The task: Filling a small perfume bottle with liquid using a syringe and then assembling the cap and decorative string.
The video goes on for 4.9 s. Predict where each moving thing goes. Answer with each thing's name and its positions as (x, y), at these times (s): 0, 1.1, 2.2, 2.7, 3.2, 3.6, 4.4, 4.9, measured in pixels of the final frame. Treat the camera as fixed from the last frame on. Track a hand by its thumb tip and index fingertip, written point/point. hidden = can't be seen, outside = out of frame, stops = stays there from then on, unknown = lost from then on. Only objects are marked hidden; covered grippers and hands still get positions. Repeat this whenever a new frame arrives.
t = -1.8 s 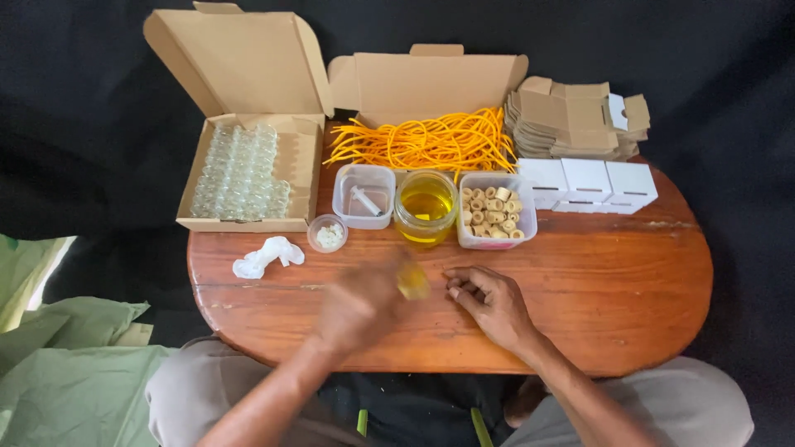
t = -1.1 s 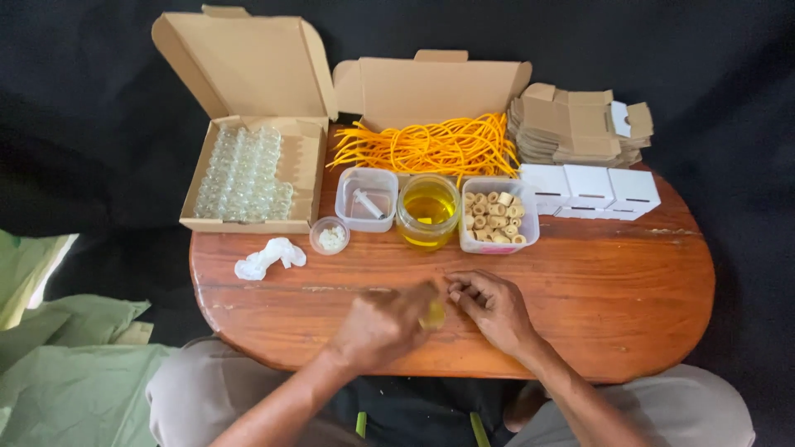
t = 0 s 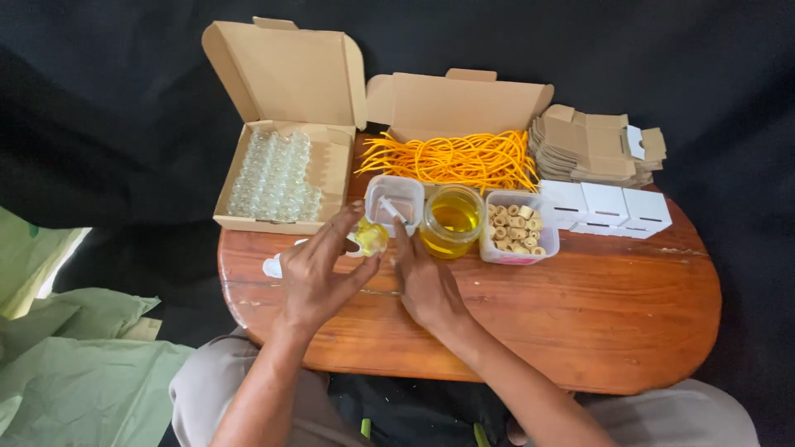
small glass perfume bottle with yellow liquid: (369, 236) (359, 226) (396, 246) (405, 270) (415, 281) (415, 275) (435, 292) (453, 302)
small round clear cup of white stoppers: hidden (341, 256) (502, 278) (502, 280) (502, 281) (502, 283) (502, 283) (520, 279)
clear plastic tub holding a syringe: (394, 204) (373, 204) stops
glass jar of yellow liquid: (452, 221) (452, 221) (452, 221) (452, 221) (443, 217) (437, 213) stops
plastic tub of wooden caps: (519, 227) (519, 227) (519, 227) (519, 227) (519, 227) (511, 223) (500, 217) (500, 217)
left hand: (374, 251)/(362, 215) (366, 236)/(349, 204) (395, 262)/(386, 223) (392, 287)/(404, 249) (407, 296)/(415, 259) (415, 290)/(413, 252) (431, 304)/(434, 270) (435, 298)/(438, 278)
right hand: (399, 263)/(396, 217) (353, 271)/(354, 256) (502, 296)/(506, 288) (460, 256)/(477, 213) (448, 250)/(453, 195) (462, 247)/(492, 195) (513, 251)/(548, 214) (508, 297)/(530, 269)

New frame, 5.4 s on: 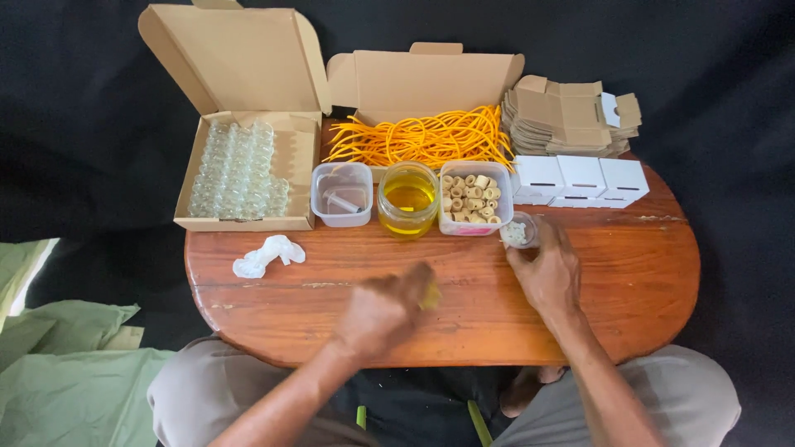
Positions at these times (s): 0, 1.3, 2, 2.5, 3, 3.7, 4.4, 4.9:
small glass perfume bottle with yellow liquid: (429, 296) (437, 308) (426, 285) (391, 246) (413, 271) (425, 283) (427, 280) (420, 270)
left hand: (417, 297)/(424, 271) (438, 311)/(440, 283) (417, 300)/(413, 289) (392, 258)/(382, 222) (392, 278)/(392, 273) (425, 290)/(430, 261) (433, 287)/(433, 273) (426, 277)/(418, 251)
right hand: (511, 247)/(533, 219) (512, 239)/(532, 208) (523, 242)/(562, 207) (511, 250)/(526, 224) (494, 256)/(491, 236) (457, 279)/(456, 256) (437, 284)/(433, 268) (465, 284)/(467, 292)

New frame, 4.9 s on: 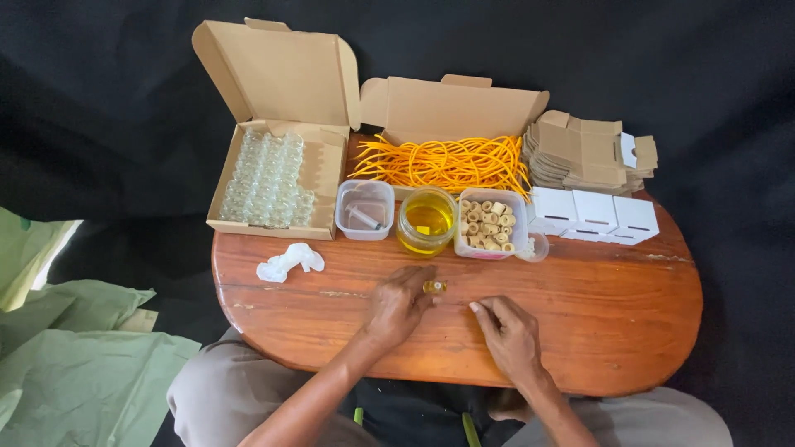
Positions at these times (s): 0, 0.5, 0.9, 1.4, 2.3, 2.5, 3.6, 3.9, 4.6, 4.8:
right hand: (476, 305)/(478, 313) (500, 329)/(507, 299) (500, 350)/(502, 351) (549, 297)/(546, 287) (511, 298)/(502, 285) (508, 298)/(501, 285) (540, 262)/(537, 273) (561, 224)/(533, 212) (545, 227)/(530, 228) (549, 228)/(534, 228)

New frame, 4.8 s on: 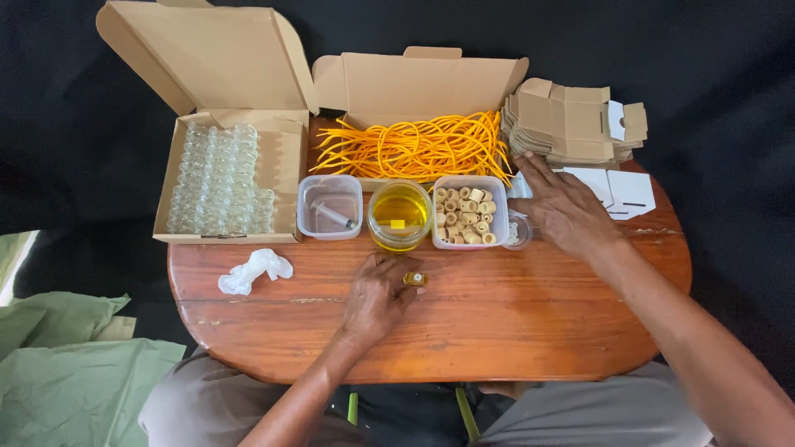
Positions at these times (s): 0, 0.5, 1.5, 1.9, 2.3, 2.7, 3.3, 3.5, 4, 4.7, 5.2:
small glass perfume bottle with yellow liquid: (415, 279) (415, 279) (415, 279) (415, 279) (415, 279) (415, 279) (419, 285) (408, 287) (402, 301) (414, 273) (411, 275)
left hand: (413, 287)/(420, 267) (417, 287)/(421, 264) (416, 287)/(422, 263) (414, 286)/(420, 265) (416, 286)/(421, 265) (415, 285)/(421, 264) (425, 292)/(428, 276) (419, 297)/(420, 281) (421, 318)/(407, 293) (413, 282)/(416, 267) (406, 277)/(402, 272)
right hand: (530, 213)/(514, 212) (534, 211)/(520, 211) (514, 256)/(511, 202) (522, 253)/(523, 204) (511, 241)/(520, 200) (511, 238)/(515, 191) (462, 289)/(456, 275) (464, 287)/(456, 276) (463, 285)/(456, 277) (493, 215)/(498, 208) (486, 210)/(496, 208)

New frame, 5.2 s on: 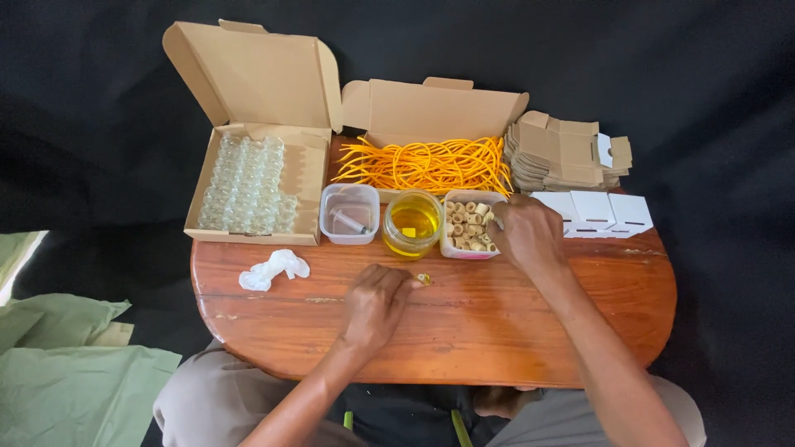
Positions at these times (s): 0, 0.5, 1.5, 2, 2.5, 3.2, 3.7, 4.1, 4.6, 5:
wooden bottle cap: (492, 220) (443, 282) (414, 297) (406, 297) (443, 341) (452, 338) (451, 331) (469, 369) (470, 363) (457, 335)
orange string: hidden hidden hidden (436, 120) (460, 197) (492, 300) (486, 312) (515, 318) (510, 314) (498, 327)
left hand: (418, 281)/(414, 277) (437, 310)/(427, 275) (419, 296)/(423, 294) (410, 290)/(426, 294) (441, 332)/(458, 345) (454, 339)/(463, 327) (456, 338)/(461, 324) (470, 371)/(486, 361) (472, 369)/(471, 369) (457, 341)/(466, 324)
right hand: (491, 225)/(500, 224) (440, 293)/(447, 284) (413, 157)/(395, 154) (450, 107)/(444, 107) unknown

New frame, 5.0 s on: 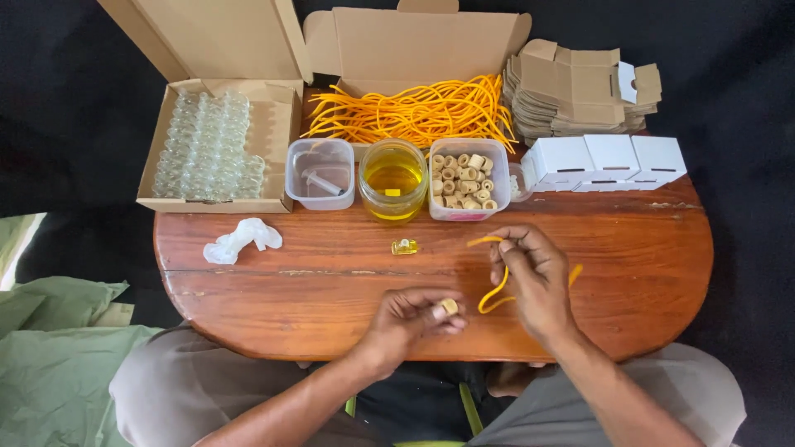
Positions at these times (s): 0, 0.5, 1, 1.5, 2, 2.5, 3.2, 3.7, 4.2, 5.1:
wooden bottle cap: (448, 307) (433, 289) (436, 291) (434, 296) (432, 296) (433, 295) (433, 298) (433, 289) stops
orange string: (494, 296) (548, 301) (549, 295) (544, 293) (539, 293) (531, 293) (533, 286) (532, 287) (532, 286) (538, 283)
left hand: (448, 313)/(459, 294) (426, 288)/(441, 280) (432, 297)/(439, 278) (441, 305)/(439, 282) (441, 309)/(435, 287) (442, 311)/(437, 287) (441, 310)/(437, 291) (441, 305)/(439, 273) (436, 297)/(440, 274) (437, 297)/(436, 275)
right hand: (502, 246)/(493, 239) (463, 279)/(462, 281) (457, 282)/(455, 281) (456, 290)/(448, 283) (452, 292)/(447, 288) (446, 293)/(447, 299) (441, 290)/(439, 301) (441, 288)/(444, 304) (441, 290)/(444, 290) (447, 292)/(440, 290)

